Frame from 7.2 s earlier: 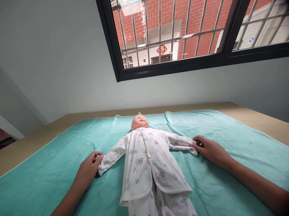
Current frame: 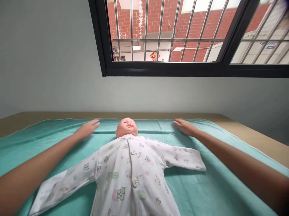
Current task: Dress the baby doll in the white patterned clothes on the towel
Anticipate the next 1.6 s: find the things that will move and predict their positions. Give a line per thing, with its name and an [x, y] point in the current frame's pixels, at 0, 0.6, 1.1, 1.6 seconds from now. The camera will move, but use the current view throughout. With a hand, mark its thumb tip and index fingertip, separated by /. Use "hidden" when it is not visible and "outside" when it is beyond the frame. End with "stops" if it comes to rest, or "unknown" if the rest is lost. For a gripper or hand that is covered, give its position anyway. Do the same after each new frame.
left hand: [98, 125]/[97, 122] [112, 127]/[111, 123] stops
right hand: [170, 122]/[169, 121] [159, 124]/[160, 121] [158, 126]/[160, 123] [155, 129]/[154, 123]

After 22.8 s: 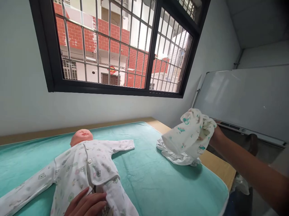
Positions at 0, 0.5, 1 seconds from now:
cream baby garment with green prints: hidden [195, 171] [194, 177]
crumpled white baby garment: [174, 156] [174, 156] [168, 151]

